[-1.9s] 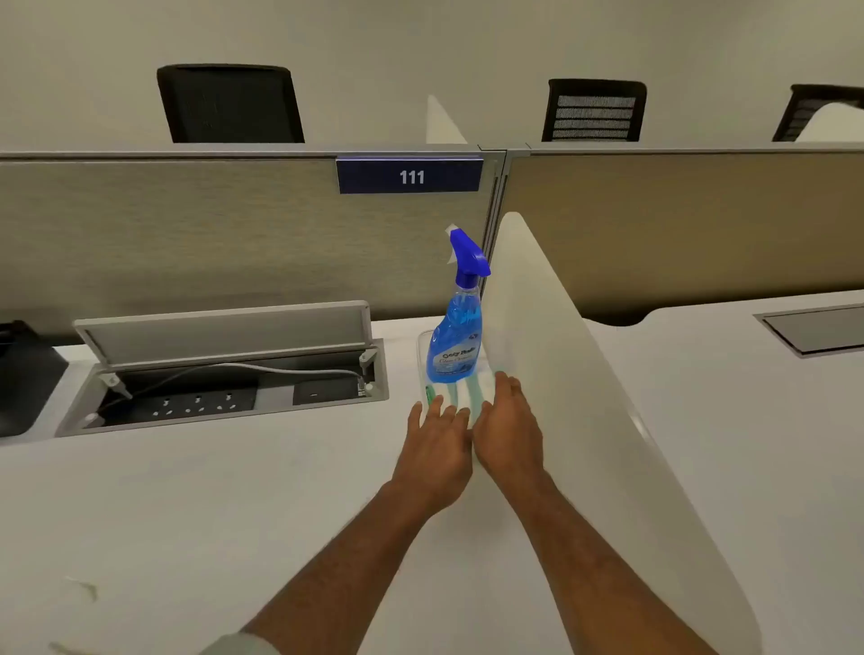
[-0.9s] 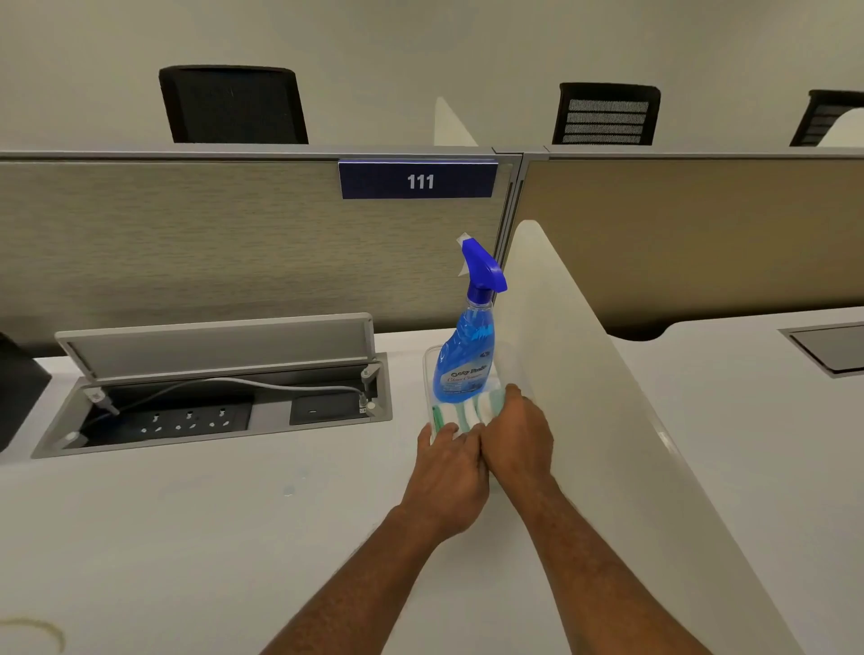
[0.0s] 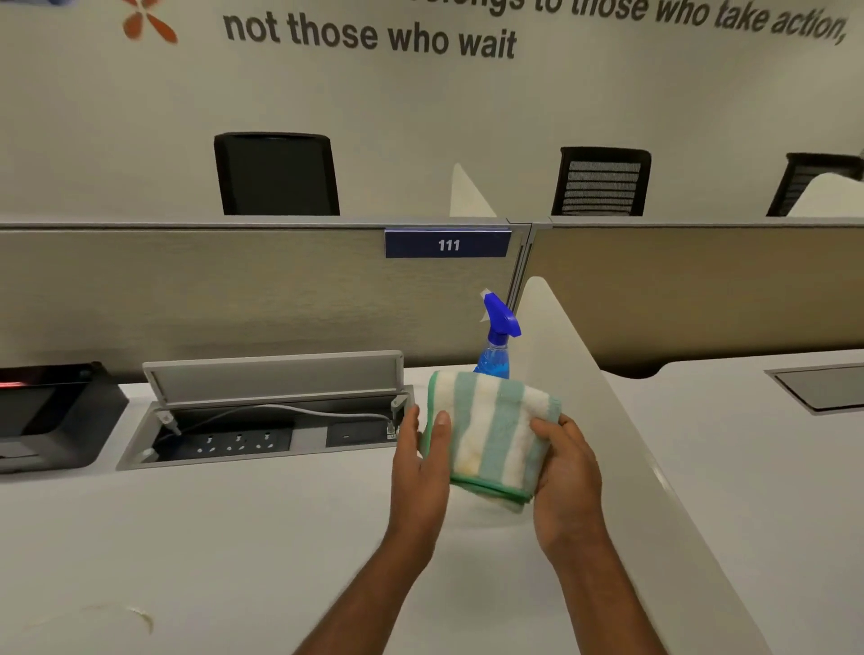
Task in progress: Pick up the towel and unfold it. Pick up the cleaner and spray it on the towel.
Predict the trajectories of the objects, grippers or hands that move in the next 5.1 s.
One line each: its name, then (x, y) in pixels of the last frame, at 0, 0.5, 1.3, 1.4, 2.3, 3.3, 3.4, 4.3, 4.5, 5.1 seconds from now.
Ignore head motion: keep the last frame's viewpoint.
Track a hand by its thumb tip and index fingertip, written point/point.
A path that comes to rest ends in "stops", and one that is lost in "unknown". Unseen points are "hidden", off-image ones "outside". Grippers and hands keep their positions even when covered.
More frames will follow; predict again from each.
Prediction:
green and white striped towel: (490, 438) (418, 480) (336, 504) (335, 515) (385, 495) (371, 437) (371, 435) (311, 333) (301, 338) (251, 320)
blue spray cleaner bottle: (494, 358) (494, 358) (494, 358) (494, 358) (494, 358) (486, 378) (485, 378) (413, 392) (406, 381) (380, 425)
left hand: (445, 415)/(431, 402) (400, 469)/(394, 453) (325, 510)/(331, 479) (316, 518)/(314, 478) (387, 516)/(387, 477) (377, 430)/(360, 421) (373, 429)/(361, 420) (296, 322)/(304, 299) (287, 325)/(293, 299) (217, 297)/(230, 271)
right hand: (533, 425)/(527, 408) (475, 444)/(484, 423) (259, 596)/(352, 465) (340, 534)/(351, 477) (399, 403)/(389, 396) (471, 327)/(481, 323) (472, 327)/(480, 320) (349, 329)/(362, 336) (336, 312)/(359, 327) (300, 358)/(316, 364)

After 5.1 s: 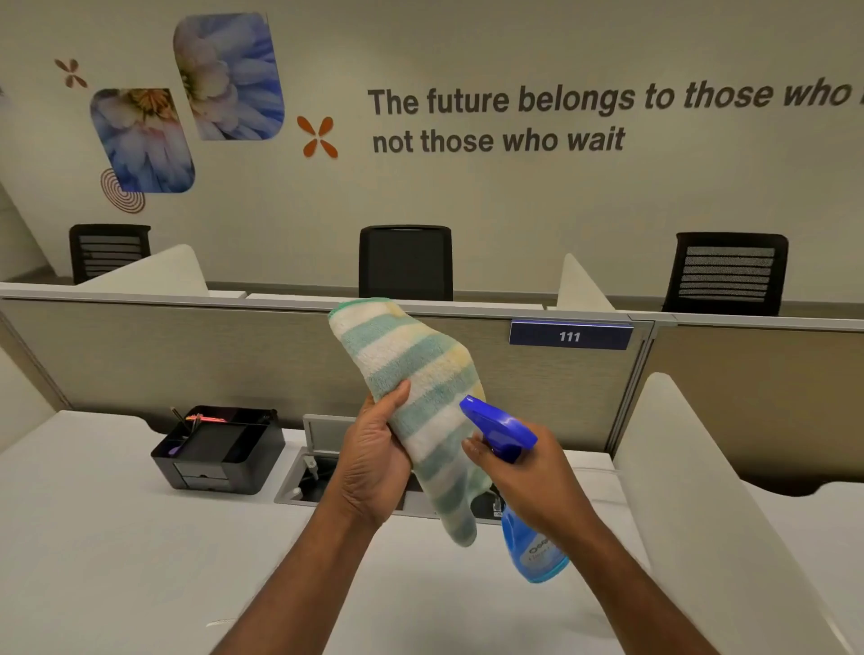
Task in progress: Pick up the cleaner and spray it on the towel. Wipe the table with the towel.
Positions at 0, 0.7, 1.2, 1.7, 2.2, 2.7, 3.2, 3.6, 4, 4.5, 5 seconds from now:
green and white striped towel: (423, 401) (394, 385) (423, 419) (449, 464) (452, 494) (427, 515) (337, 602) outside outside outside outside
blue spray cleaner bottle: (524, 506) (527, 546) (596, 486) (660, 570) (640, 628) (639, 629) (654, 628) stops
left hand: (410, 385)/(414, 363) (360, 368)/(367, 348) (396, 406)/(406, 380) (427, 450)/(434, 424) (427, 473)/(435, 448) (394, 493)/(405, 463) (296, 569)/(331, 531) outside outside unknown
right hand: (464, 439)/(476, 445) (466, 482)/(478, 484) (591, 418)/(596, 410) (662, 477)/(677, 493) (636, 557)/(649, 545) (620, 575)/(645, 571) (434, 627)/(446, 598) outside outside outside outside

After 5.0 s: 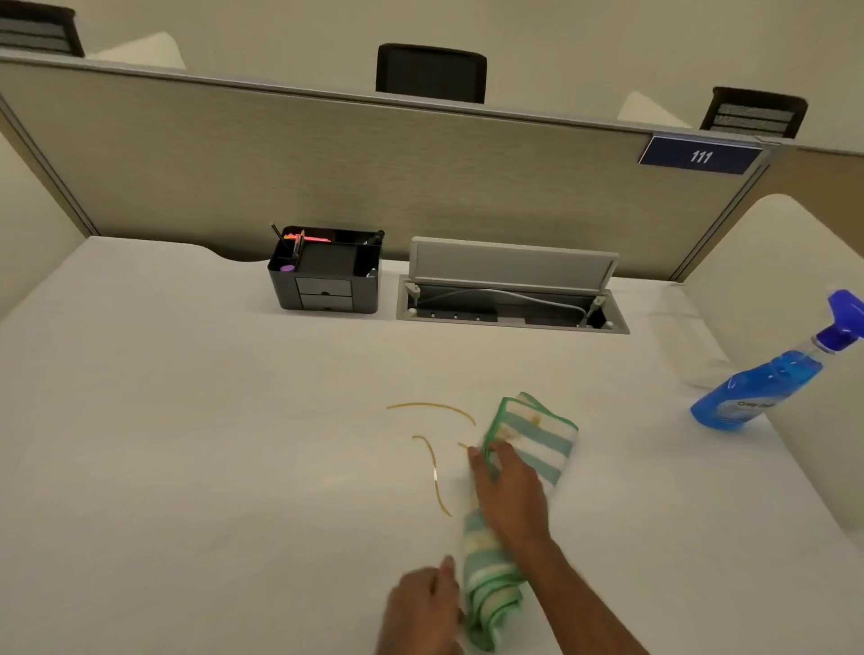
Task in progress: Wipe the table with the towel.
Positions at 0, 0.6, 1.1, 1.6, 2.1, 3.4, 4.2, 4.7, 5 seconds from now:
green and white striped towel: (505, 505) (479, 512) (471, 488) (385, 468) (515, 511) (535, 490) (504, 507) (439, 442) (383, 501)
left hand: (451, 551)/(463, 591) (323, 456)/(311, 430) (326, 454)/(316, 420) (318, 455)/(316, 420) stops
right hand: (476, 453)/(487, 448) (482, 461)/(518, 453) (456, 434)/(490, 413) (350, 431)/(362, 395) (497, 490)/(507, 465) (522, 442)/(544, 424) (475, 499)/(486, 472) (414, 405)/(430, 381) (343, 528)/(349, 477)

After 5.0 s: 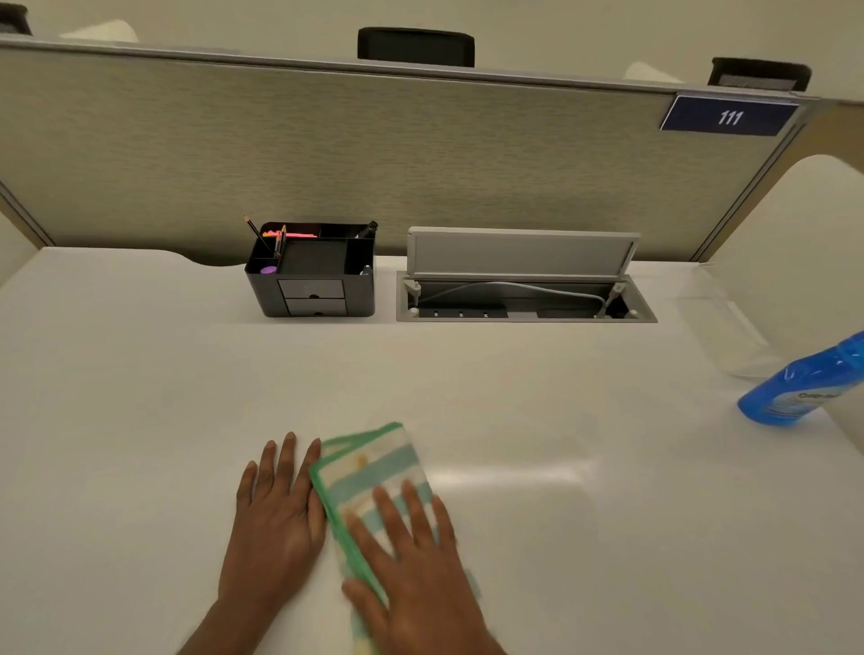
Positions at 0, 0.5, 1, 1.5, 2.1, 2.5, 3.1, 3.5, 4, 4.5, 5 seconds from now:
green and white striped towel: (397, 543) (565, 534) (547, 513) (414, 539) (532, 512) (415, 551) (522, 521) (514, 491) (381, 435) (546, 414) (489, 514)
right hand: (350, 582)/(354, 515) (541, 480)/(561, 481) (515, 426)/(544, 402) (334, 534)/(340, 481) (487, 424)/(501, 399) (339, 535)/(335, 486) (492, 452)/(494, 419) (498, 497)/(515, 461) (343, 440)/(365, 402) (539, 427)/(548, 407) (449, 547)/(479, 503)

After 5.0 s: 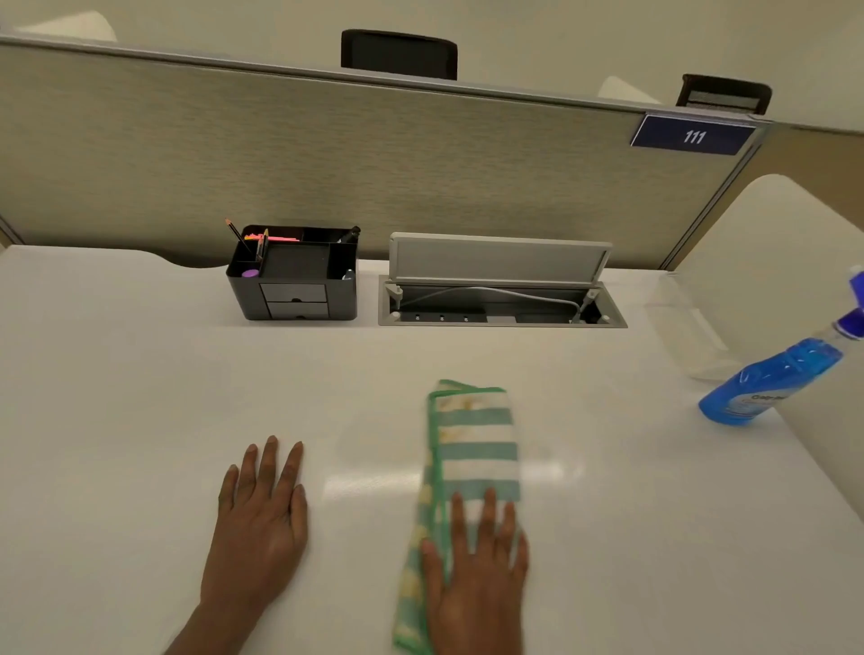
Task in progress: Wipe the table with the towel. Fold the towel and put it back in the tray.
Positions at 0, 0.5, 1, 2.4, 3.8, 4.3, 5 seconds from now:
green and white striped towel: (467, 513) (355, 488) (364, 498) (754, 650) outside outside outside
left hand: (294, 495)/(293, 451) (294, 495)/(295, 457) (351, 472)/(334, 461) (640, 573)/(676, 535) (777, 516)/(645, 406) outside (817, 242)/(813, 204)
right hand: (429, 546)/(457, 503) (353, 471)/(374, 444) (389, 463)/(395, 463) (703, 583)/(711, 512) outside outside outside

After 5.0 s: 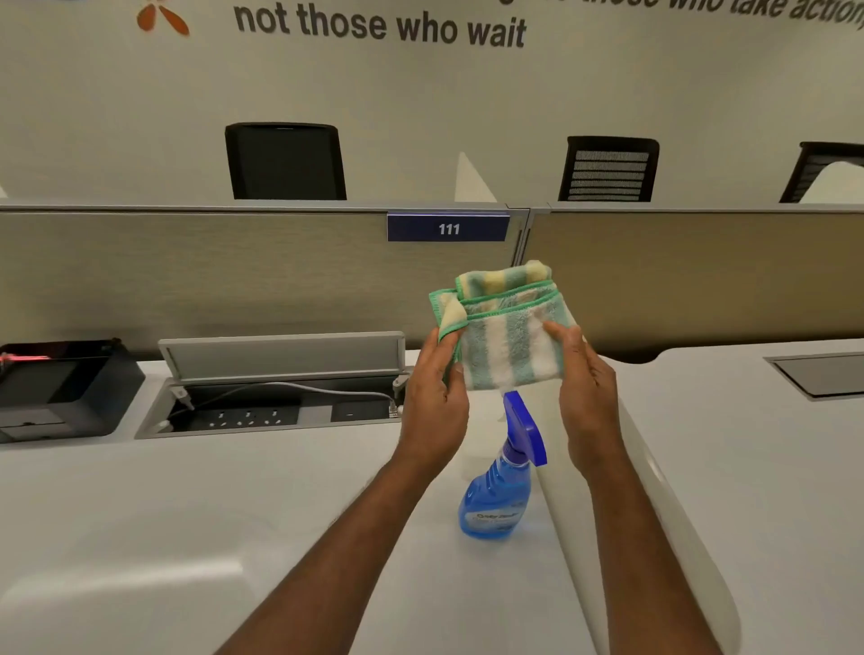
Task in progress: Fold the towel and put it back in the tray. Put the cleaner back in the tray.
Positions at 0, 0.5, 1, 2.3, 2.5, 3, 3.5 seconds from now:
green and white striped towel: (505, 328) (494, 402) (493, 414) (482, 417) stops
blue spray cleaner bottle: (501, 483) (501, 483) (501, 483) (500, 485) (499, 479) (504, 330) (485, 341)
left hand: (459, 362)/(457, 320) (465, 415)/(467, 387) (491, 421)/(477, 404) (501, 505)/(488, 467) (495, 499)/(482, 466) (487, 355)/(494, 333) (473, 364)/(481, 347)
right hand: (576, 331)/(546, 323) (521, 428)/(531, 405) (500, 444)/(519, 424) (517, 507)/(513, 481) (495, 502)/(512, 468) (478, 338)/(505, 322) (466, 349)/(488, 335)

